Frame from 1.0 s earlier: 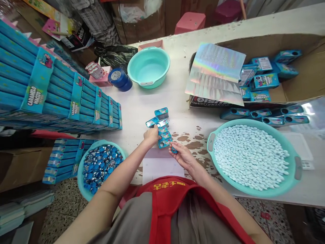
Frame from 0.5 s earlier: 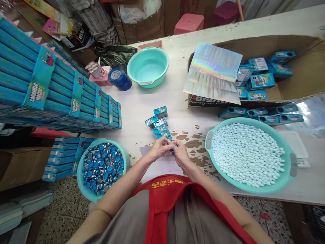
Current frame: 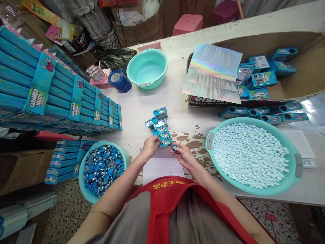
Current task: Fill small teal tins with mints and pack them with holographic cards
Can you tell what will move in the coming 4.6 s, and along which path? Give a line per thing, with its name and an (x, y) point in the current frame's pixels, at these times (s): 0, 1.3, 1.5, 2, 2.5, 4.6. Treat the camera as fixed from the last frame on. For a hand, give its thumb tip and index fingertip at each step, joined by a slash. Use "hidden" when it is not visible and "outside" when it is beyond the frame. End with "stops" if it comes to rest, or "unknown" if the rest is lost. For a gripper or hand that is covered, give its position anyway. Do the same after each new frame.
handful of blue round lids: (175, 148) (194, 153) (204, 154) (292, 153) hidden hidden
bunch of small teal tins: (267, 114) (267, 114) (267, 114) (267, 114) (270, 109) (182, 126)
left hand: (159, 144)/(161, 142) (192, 151)/(189, 147) (196, 151)/(198, 151) (227, 128)/(226, 119) (273, 117)/(267, 111) (177, 117)/(170, 114)
right hand: (173, 147)/(175, 144) (188, 147)/(189, 148) (207, 145)/(201, 146) (299, 139)/(292, 135) (285, 119)/(280, 112) (194, 137)/(186, 130)

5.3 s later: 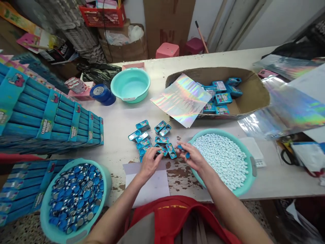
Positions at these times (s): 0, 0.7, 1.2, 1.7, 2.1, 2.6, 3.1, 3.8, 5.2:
handful of blue round lids: (185, 152) (176, 170) (174, 161) (176, 164) (177, 166) (178, 167) (185, 180) (185, 170) hidden
left hand: (163, 152)/(163, 149) (158, 150)/(159, 149) (158, 148)/(156, 141) (167, 154)/(168, 154) (160, 140)/(157, 140) (173, 157)/(173, 154) (172, 153)/(171, 146) (169, 140)/(170, 139) (162, 137)/(163, 137)
right hand: (179, 143)/(178, 143) (170, 158)/(171, 156) (174, 152)/(172, 157) unknown

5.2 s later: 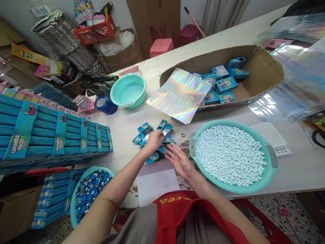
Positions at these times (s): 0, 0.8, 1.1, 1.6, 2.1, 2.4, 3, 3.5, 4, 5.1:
white paper sheet: (157, 182) (157, 182) (159, 184) (164, 193) (172, 207) (172, 196) (176, 188) stops
left hand: (163, 138)/(164, 137) (158, 132)/(156, 127) (141, 172)/(140, 167) (143, 180)/(147, 178) (150, 197)/(155, 197) (143, 192)/(147, 180) (148, 151)/(145, 149) (148, 168)/(145, 161) outside (153, 218)/(158, 212)
right hand: (173, 146)/(171, 143) (175, 168)/(175, 166) (177, 185)/(180, 178) (180, 186)/(179, 176) (171, 200)/(171, 192) (179, 178)/(179, 180) (145, 149)/(151, 145) (148, 149)/(154, 148) outside unknown

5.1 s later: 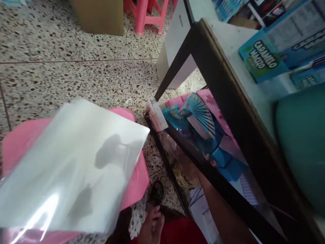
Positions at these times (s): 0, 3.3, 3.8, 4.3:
stack of teal display trays: (198, 115) hidden hidden outside

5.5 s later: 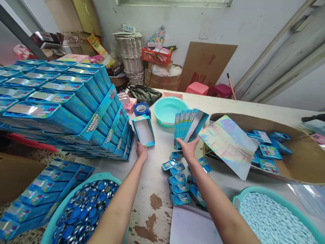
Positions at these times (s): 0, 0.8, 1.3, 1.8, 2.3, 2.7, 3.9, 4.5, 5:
three small teal tins: (179, 189) (179, 189) (179, 189) (179, 189) (179, 189) (179, 189) (177, 193) (157, 227) (153, 223)
teal display tray: hidden (181, 122) (163, 136) (157, 200) (157, 200) (157, 200) (153, 232) (156, 236) (154, 232)
teal display tray: hidden hidden hidden (200, 129) (195, 147) (144, 199) (150, 168) stops
teal display tray: (188, 127) (170, 113) (184, 128) (188, 131) (201, 144) (192, 141) stops
left hand: (145, 145)/(138, 140) (166, 121)/(166, 114) (138, 128)/(139, 123) (162, 159)/(159, 151) (182, 143)/(179, 133) (136, 181)/(136, 169) (148, 220)/(141, 208) (145, 240)/(147, 228) (146, 236)/(148, 226)
right hand: (178, 138)/(198, 133) (180, 137)/(199, 125) (185, 143)/(196, 137) (186, 143)/(197, 140) (182, 166)/(200, 156) (177, 205)/(178, 178) (182, 205)/(176, 179) (166, 238)/(148, 212) (164, 240)/(149, 205)

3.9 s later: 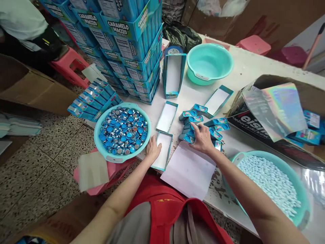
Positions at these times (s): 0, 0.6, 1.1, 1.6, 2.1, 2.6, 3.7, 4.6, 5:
white paper sheet: (189, 169) (189, 169) (189, 169) (183, 170) (194, 178) (205, 175) stops
three small teal tins: (189, 132) (168, 144) (165, 142) (170, 136) stops
pair of small teal tins: (192, 117) (192, 117) (192, 117) (192, 117) (196, 115) (195, 115) (188, 118) (168, 149) (169, 151)
small teal tin: (201, 109) (201, 109) (201, 109) (201, 109) (201, 109) (201, 109) (201, 109) (201, 162) (165, 164)
left hand: (160, 143)/(155, 136) (155, 152)/(157, 148) (156, 150)/(158, 147) (157, 151)/(157, 146) (198, 120)/(193, 102) (196, 113)/(194, 107) (183, 123)/(191, 112) (163, 156)/(171, 144) (155, 154)/(165, 147)
right hand: (190, 141)/(192, 122) (173, 152)/(164, 134) (171, 153)/(165, 131) (172, 144)/(175, 129) (198, 157)/(195, 158) (200, 140)/(197, 133) (196, 119)/(192, 116) (204, 167)/(202, 158) (170, 168)/(165, 161)

